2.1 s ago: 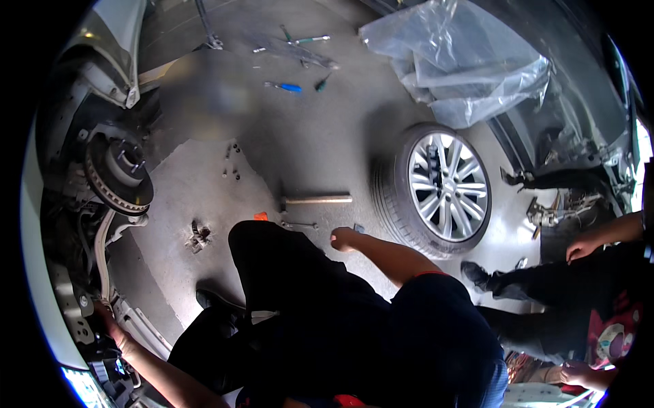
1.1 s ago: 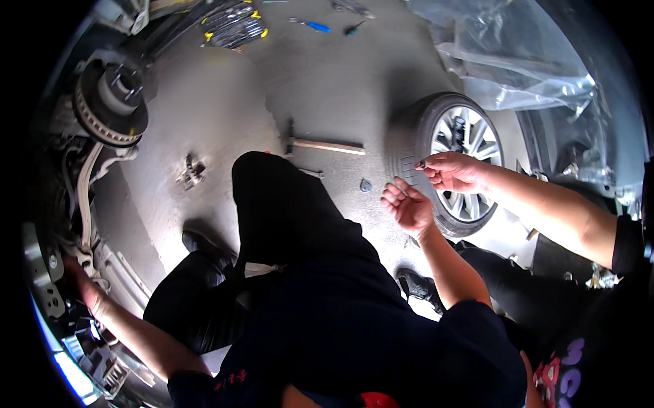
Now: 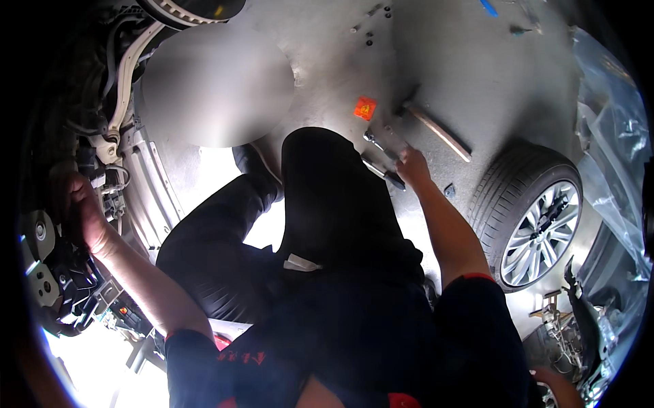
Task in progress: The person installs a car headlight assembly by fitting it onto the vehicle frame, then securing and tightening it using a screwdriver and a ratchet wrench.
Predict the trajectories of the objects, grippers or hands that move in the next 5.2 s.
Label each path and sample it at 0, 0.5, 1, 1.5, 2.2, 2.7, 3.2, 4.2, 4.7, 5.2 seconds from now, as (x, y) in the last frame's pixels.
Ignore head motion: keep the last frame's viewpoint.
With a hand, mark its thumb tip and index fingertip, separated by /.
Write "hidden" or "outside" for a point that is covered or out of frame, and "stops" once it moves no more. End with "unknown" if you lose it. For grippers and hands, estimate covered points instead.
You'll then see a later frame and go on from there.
socket screwdriver with dark gray handle: (388, 152) (386, 154) (296, 103) (220, 99) (213, 113) (202, 116) (241, 124) (246, 123) (227, 117) (234, 113)
small metal bolt with washer: hidden hidden hidden hidden (227, 85) (218, 82) (231, 118) (235, 124) (240, 96) (233, 101)
left hand: (45, 181)/(50, 209) (51, 191)/(55, 199) (242, 107)/(272, 100) (214, 114)/(238, 119) (219, 121)/(212, 125) (208, 127)/(200, 125) (234, 147)/(239, 142) (260, 131)/(251, 125) (244, 125)/(233, 119) (247, 123)/(237, 122)
right hand: (397, 160)/(403, 152) (388, 178)/(393, 177) (307, 136)/(316, 128) (286, 49)/(272, 36) (248, 71)/(156, 38) (235, 69)/(148, 38) (273, 95)/(144, 100) (271, 104)/(146, 100) (257, 102)/(194, 66) (246, 94)/(193, 66)

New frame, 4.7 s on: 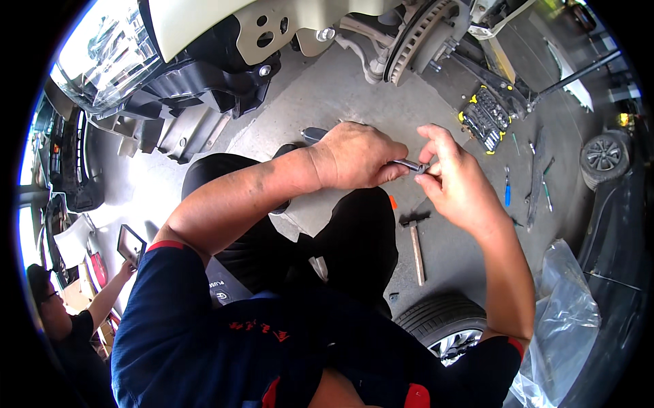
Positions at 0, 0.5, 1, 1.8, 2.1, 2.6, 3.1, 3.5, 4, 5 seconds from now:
socket screwdriver with dark gray handle: (391, 159) (393, 160) (370, 161) (384, 160) (387, 158) (395, 151) (400, 133) (412, 148) (421, 149) (450, 132)
small metal bolt with washer: (424, 168) (418, 165) (393, 139) (291, 56) (276, 47) (272, 41) (247, 48) (281, 43) (314, 44) (345, 35)
left hand: (398, 174)/(390, 162) (398, 174)/(385, 164) (406, 164)/(396, 170) (279, 53)/(359, 121) (269, 50)/(362, 101) (265, 46)/(380, 54) (300, 54)/(335, 61) outside (344, 17)/(397, 27) (377, 57)/(406, 31)
right hand: (423, 177)/(425, 133) (425, 170)/(422, 130) (415, 168)/(410, 135) (405, 232)/(435, 193) (406, 233)/(442, 193) (426, 237)/(464, 191) (444, 208)/(481, 166) (445, 229)/(483, 184) (443, 242)/(481, 210) (513, 220)/(493, 177)

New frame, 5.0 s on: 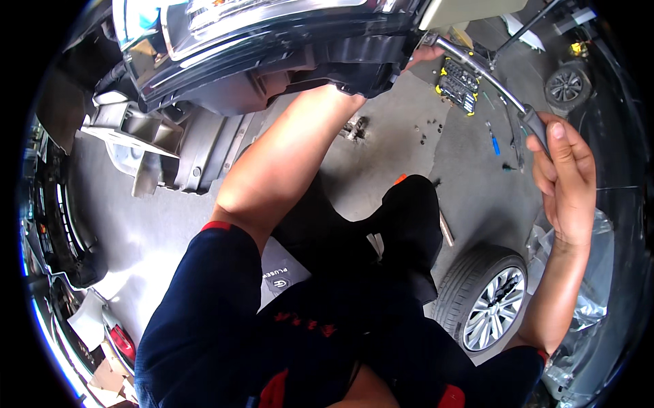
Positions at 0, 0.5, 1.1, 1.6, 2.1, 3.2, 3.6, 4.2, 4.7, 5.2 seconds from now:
socket screwdriver with dark gray handle: (508, 95) (502, 82) (508, 90) (506, 85) (509, 81) (506, 80) (507, 81) (508, 83) stops
left hand: (447, 53)/(446, 32) (438, 54)/(429, 17) unknown
right hand: (553, 127)/(530, 114) (519, 113)/(521, 88) (535, 97)/(508, 117) (531, 104)/(522, 97) (521, 106)/(531, 86) (522, 107)/(526, 82) (526, 107)/(525, 92) (532, 82)/(517, 115) (522, 113)/(520, 94) (519, 108)/(523, 88)

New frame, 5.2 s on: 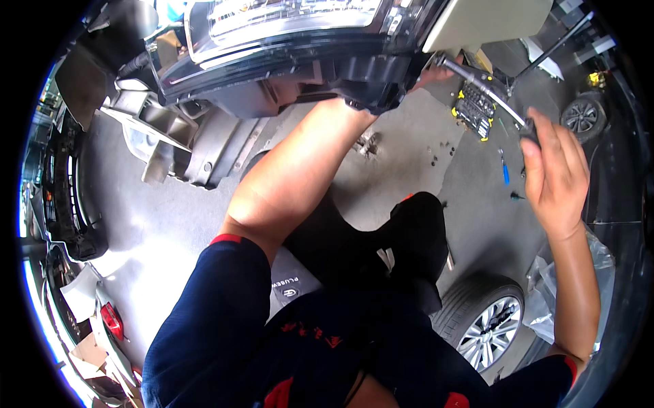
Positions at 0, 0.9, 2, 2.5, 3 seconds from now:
small metal bolt with washer: (439, 59) (444, 59) (453, 63) (445, 60) (430, 52)
right hand: (523, 135)/(529, 114) (531, 130)/(529, 114) (538, 96)/(530, 136) (528, 126)/(534, 111) (516, 150)/(525, 129)

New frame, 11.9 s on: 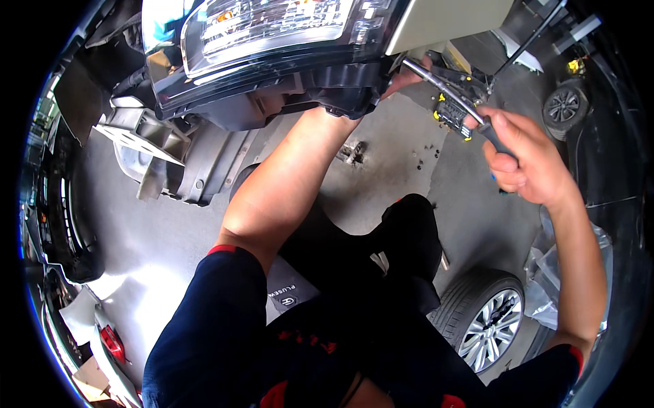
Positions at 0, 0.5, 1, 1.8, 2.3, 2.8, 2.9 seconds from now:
socket screwdriver with dark gray handle: (470, 111) (472, 108) (472, 109) (474, 105) (470, 102) (469, 97) (471, 103)
right hand: (496, 121)/(477, 113) (496, 122)/(480, 100) (489, 129)/(479, 109) (490, 119)/(477, 109) (487, 133)/(485, 89) (490, 112)/(488, 81) (488, 125)/(490, 97)

